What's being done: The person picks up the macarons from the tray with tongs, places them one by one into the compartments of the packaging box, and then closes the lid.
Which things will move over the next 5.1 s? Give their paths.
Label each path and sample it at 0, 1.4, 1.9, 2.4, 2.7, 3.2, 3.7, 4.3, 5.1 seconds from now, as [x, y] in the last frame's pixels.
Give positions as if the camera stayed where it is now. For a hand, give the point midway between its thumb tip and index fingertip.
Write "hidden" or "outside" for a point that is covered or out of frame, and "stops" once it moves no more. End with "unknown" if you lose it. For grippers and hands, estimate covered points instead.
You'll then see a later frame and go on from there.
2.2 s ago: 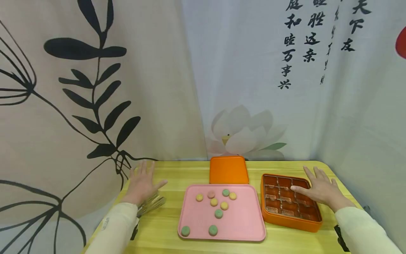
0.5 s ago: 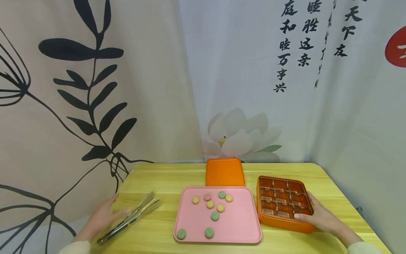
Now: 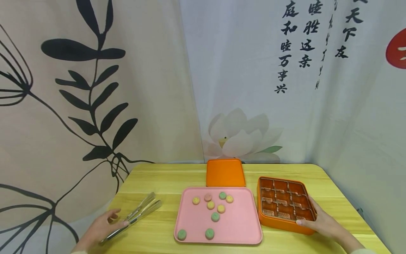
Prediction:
metal tongs: [131, 219] [136, 215] [131, 211] [126, 208] [135, 211] [146, 224] [150, 231] [154, 231] [162, 232]
left hand: [121, 215] [122, 227] [118, 221] [113, 217] [120, 218] [131, 228] [136, 235] [140, 234] [148, 238]

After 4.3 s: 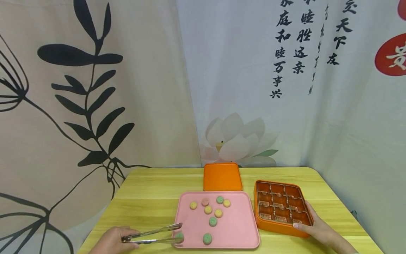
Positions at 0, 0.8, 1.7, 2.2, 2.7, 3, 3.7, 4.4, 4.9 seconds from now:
metal tongs: [152, 236] [161, 236] [187, 216] [216, 208] [237, 206] [243, 207] [238, 206] [212, 207] [196, 214]
green macaron: [179, 238] [184, 235] [208, 210] [235, 204] [257, 204] [262, 204] [265, 217] stops
left hand: [137, 240] [144, 244] [173, 222] [200, 213] [220, 212] [225, 212] [220, 210] [197, 212] [181, 218]

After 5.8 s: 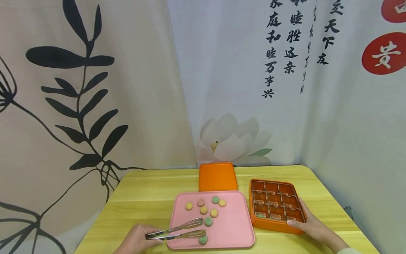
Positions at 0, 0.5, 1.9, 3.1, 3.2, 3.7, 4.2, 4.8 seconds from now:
metal tongs: [176, 232] [176, 238] [177, 232] [201, 214] [204, 214] [223, 208] [241, 206] [256, 205]
green macaron: [203, 240] [203, 240] [199, 226] [222, 210] [225, 209] [244, 205] [262, 201] [276, 201]
left hand: [159, 238] [161, 244] [163, 239] [187, 221] [189, 219] [208, 215] [225, 212] [239, 212]

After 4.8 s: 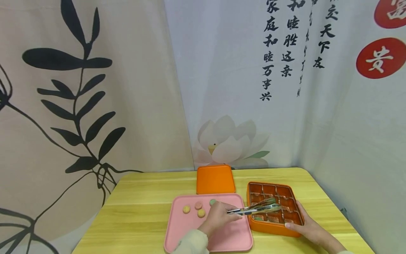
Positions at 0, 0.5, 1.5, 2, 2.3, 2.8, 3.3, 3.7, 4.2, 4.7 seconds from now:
metal tongs: [254, 208] [255, 209] [235, 203] [216, 200] [205, 204] [189, 212] [179, 223] [181, 230] stops
green macaron: [273, 204] [273, 220] stops
left hand: [237, 215] [239, 215] [219, 211] [202, 210] [191, 212] [175, 220] [166, 230] [166, 238] [167, 239] [169, 239]

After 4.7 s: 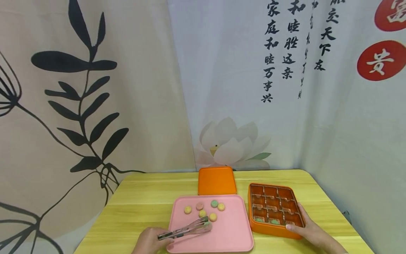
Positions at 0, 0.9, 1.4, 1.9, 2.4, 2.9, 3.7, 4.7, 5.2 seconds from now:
metal tongs: [184, 231] [184, 227] [184, 228] [187, 228] [183, 225] [185, 224] [192, 215] [243, 204] [266, 207]
green macaron: [207, 226] [207, 226] [207, 226] [208, 222] [203, 216] [206, 213] [213, 207] [263, 199] [287, 204]
left hand: [170, 239] [172, 234] [170, 236] [174, 237] [171, 234] [173, 233] [178, 225] [227, 211] [249, 212]

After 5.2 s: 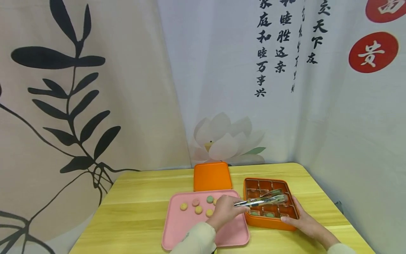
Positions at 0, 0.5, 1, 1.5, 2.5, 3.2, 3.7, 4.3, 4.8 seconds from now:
metal tongs: [261, 201] [267, 203] [250, 195] [224, 190] [188, 193] [188, 213] [188, 219] [189, 220] [191, 222]
green macaron: [281, 198] [284, 215] stops
left hand: [244, 207] [249, 208] [235, 204] [210, 198] [177, 200] [173, 223] [175, 228] [175, 230] [177, 232]

